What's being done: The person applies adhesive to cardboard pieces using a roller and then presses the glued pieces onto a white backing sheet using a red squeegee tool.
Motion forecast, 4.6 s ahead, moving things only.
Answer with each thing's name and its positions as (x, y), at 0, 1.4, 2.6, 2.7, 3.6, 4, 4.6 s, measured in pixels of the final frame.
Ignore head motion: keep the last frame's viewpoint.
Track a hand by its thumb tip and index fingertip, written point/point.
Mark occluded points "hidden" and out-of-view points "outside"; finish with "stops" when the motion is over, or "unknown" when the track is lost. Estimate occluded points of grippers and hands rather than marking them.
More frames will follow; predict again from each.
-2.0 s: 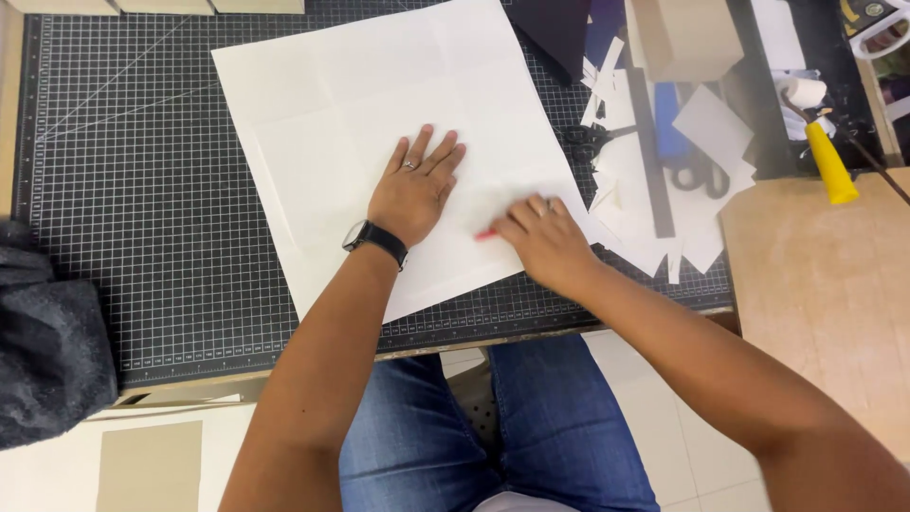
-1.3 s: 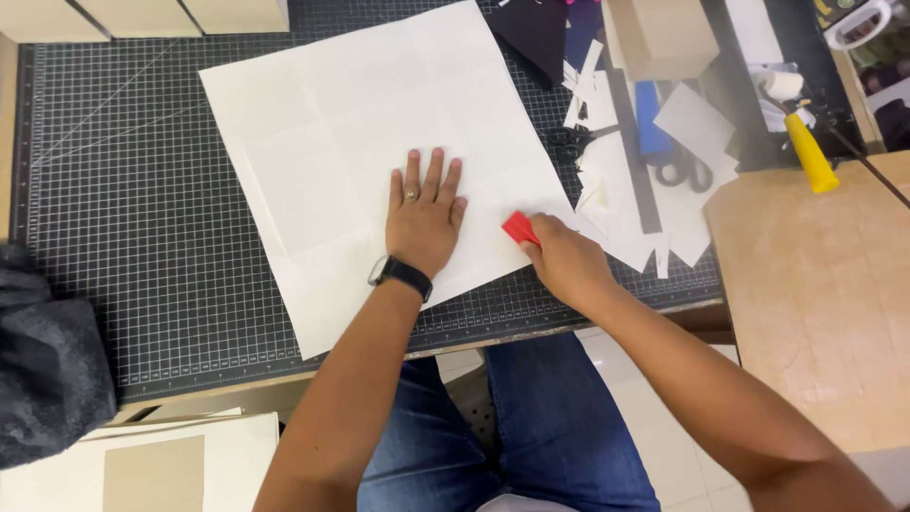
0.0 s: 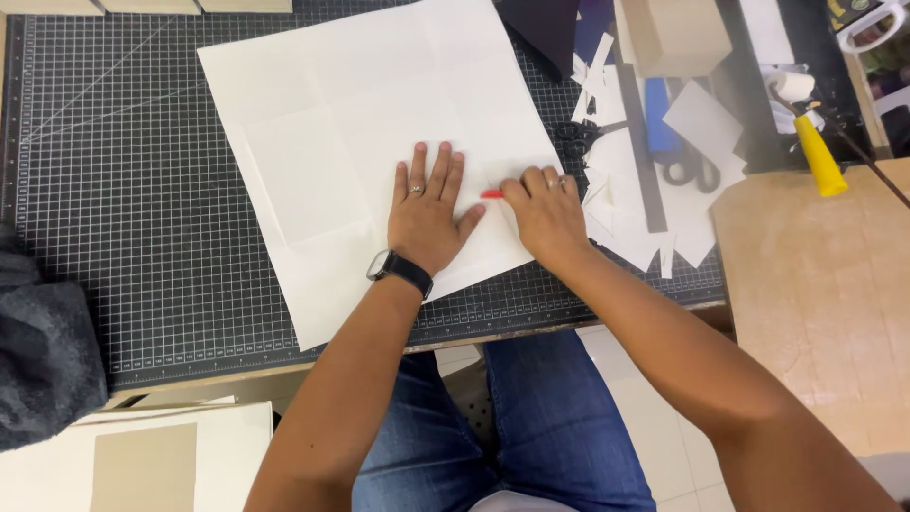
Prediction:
red squeegee: (495, 193) (482, 175) (490, 126) (483, 107) (441, 61) (437, 62) (475, 97)
large white backing sheet: (394, 159) (394, 159) (394, 159) (394, 159) (394, 159) (394, 159) (378, 207)
left hand: (483, 206)/(460, 158) (492, 216)/(460, 157) (484, 197)/(457, 153) (465, 158)/(445, 120) (451, 114)/(437, 80) (450, 118)/(436, 80) (446, 204)/(450, 153)
right hand: (513, 200)/(511, 195) (499, 175)/(493, 169) (497, 138)/(500, 118) (493, 119)/(495, 101) (451, 61)/(451, 56) (446, 60)/(450, 57) (482, 109)/(478, 89)

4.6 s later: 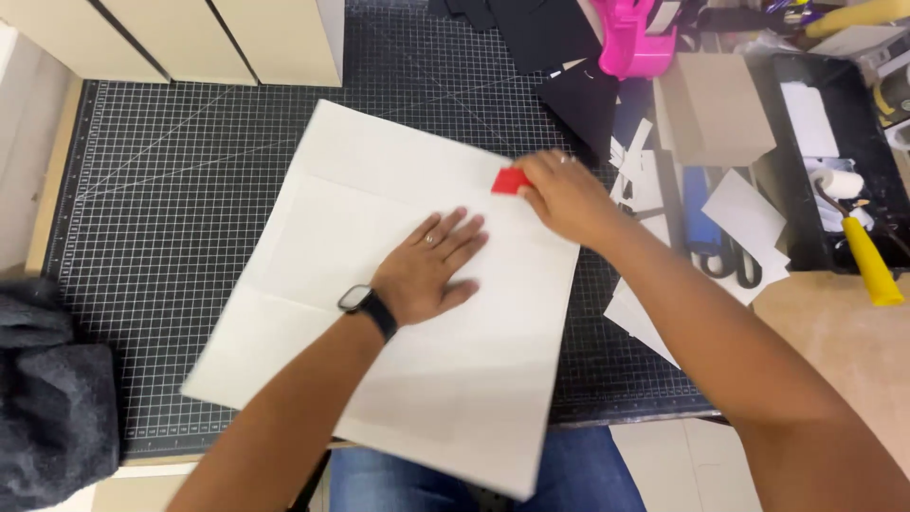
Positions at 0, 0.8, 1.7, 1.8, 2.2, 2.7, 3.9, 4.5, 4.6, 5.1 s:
red squeegee: (512, 181) (400, 190) (445, 233) (432, 203) (314, 257) (307, 245) (248, 370) (219, 311) (203, 282) (227, 373)
large white backing sheet: (405, 277) (391, 296) (377, 289) (375, 289) (380, 285) (383, 285) (400, 276) (388, 284) stops
left hand: (476, 288)/(484, 236) (455, 291)/(403, 240) (440, 292)/(431, 248) (438, 311)/(421, 263) (436, 373)/(416, 326) (432, 374)/(414, 326) (427, 374)/(404, 337) (406, 370)/(389, 324) (402, 373)/(397, 345) (427, 359)/(380, 320)
right hand: (518, 193)/(515, 173) (409, 185)/(408, 181) (462, 238)/(456, 231) (452, 209)/(443, 198) (337, 256)/(325, 253) (331, 246)/(321, 242) (264, 366)/(263, 359) (234, 312)/(235, 308) (220, 282)/(223, 277) (247, 379)/(241, 370)

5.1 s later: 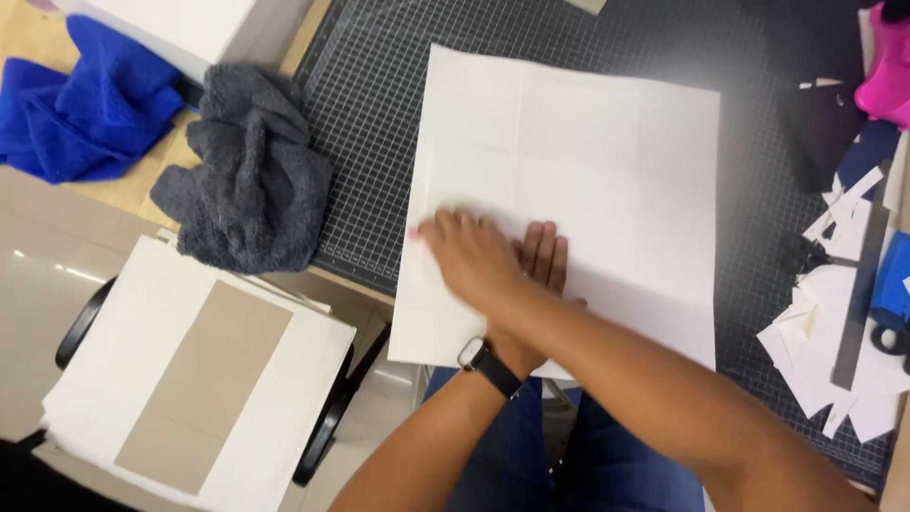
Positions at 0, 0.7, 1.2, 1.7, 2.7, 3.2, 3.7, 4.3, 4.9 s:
red squeegee: (418, 232) (424, 247) (466, 193) (474, 150) (457, 146) (481, 113) (489, 121) (491, 100) (540, 136)
left hand: (585, 298)/(561, 245) (597, 311)/(568, 250) (581, 313)/(552, 315) (594, 305)/(562, 265) (593, 307)/(563, 265) (576, 256)/(551, 199) (574, 256)/(550, 199) (573, 255)/(549, 200) (568, 262)/(549, 207)
right hand: (434, 244)/(427, 236) (444, 258)/(440, 253) (475, 211)/(473, 186) (487, 160)/(487, 150) (473, 156)/(470, 150) (495, 129)/(493, 118) (498, 139)/(502, 126) (498, 120)/(500, 100) (555, 150)/(558, 142)

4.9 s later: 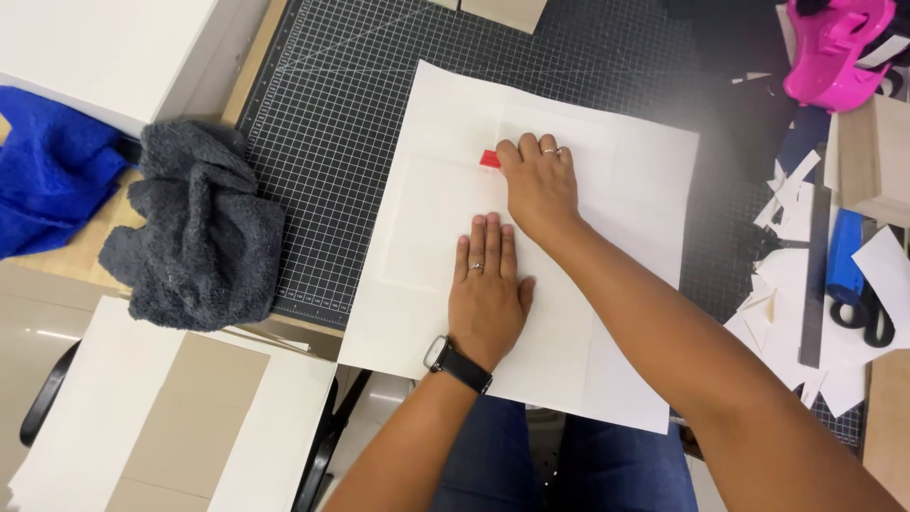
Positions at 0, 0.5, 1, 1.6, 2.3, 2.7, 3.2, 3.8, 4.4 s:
red squeegee: (492, 159) (484, 194) (474, 201) (491, 214) (491, 202) (484, 229) (612, 298) (611, 276) (613, 328)
left hand: (533, 281)/(507, 229) (537, 305)/(512, 255) (550, 327)/(522, 276) (490, 284)/(474, 237) (448, 251)/(456, 215) (449, 251)/(457, 214) (533, 277)/(546, 238) (588, 274)/(601, 235) (611, 284)/(608, 237)
right hand: (508, 171)/(510, 163) (495, 216)/(494, 200) (490, 210)/(485, 205) (510, 221)/(507, 216) (510, 215)/(507, 209) (496, 237)/(498, 236) (630, 312)/(623, 300) (629, 290)/(623, 279) (636, 340)/(623, 331)

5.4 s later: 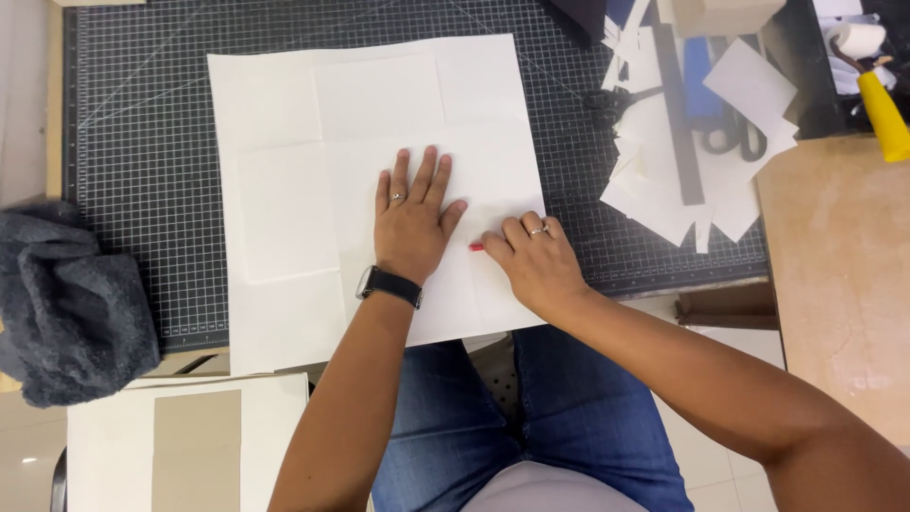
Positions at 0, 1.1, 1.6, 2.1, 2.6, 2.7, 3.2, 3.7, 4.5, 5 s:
red squeegee: (478, 246) (493, 114) (490, 112) (457, 117) (457, 119) (456, 116) (486, 180) (492, 122) (551, 208) (550, 205)
left hand: (464, 203)/(448, 160) (461, 202)/(445, 159) (462, 204)/(448, 159) (461, 202)/(447, 158) (460, 203)/(446, 158) (460, 201)/(446, 157) (457, 202)/(446, 159) (458, 202)/(447, 158) (497, 191)/(475, 148) (497, 190)/(474, 148)
right hand: (502, 248)/(490, 242) (516, 116)/(503, 109) (507, 115)/(497, 104) (481, 120)/(464, 110) (475, 117)/(469, 115) (474, 116)/(467, 113) (503, 184)/(496, 180) (511, 124)/(505, 120) (547, 208)/(562, 209) (549, 206)/(563, 208)

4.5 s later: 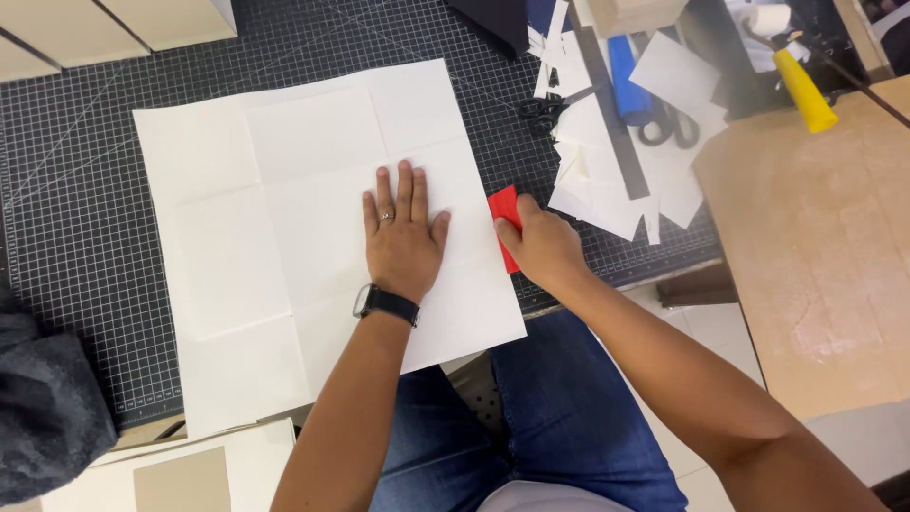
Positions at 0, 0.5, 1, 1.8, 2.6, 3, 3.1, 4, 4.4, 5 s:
red squeegee: (505, 222) (502, 220) (482, 164) (447, 151) (471, 235) (431, 150) (425, 146) (413, 236) (393, 173) (424, 243)
left hand: (447, 214)/(419, 174) (446, 212)/(418, 173) (444, 214)/(418, 174) (437, 222)/(421, 180) (428, 230)/(407, 189) (436, 256)/(412, 214) (440, 287)/(417, 241) (398, 283)/(383, 239) (386, 249)/(376, 206) (384, 247)/(378, 207)
right hand: (499, 223)/(516, 221) (500, 221)/(516, 221) (475, 171)/(497, 161) (469, 153)/(461, 148) (492, 245)/(490, 235) (454, 158)/(448, 148) (451, 155)/(440, 142) (435, 241)/(428, 237) (416, 174)/(409, 171) (433, 255)/(430, 236)

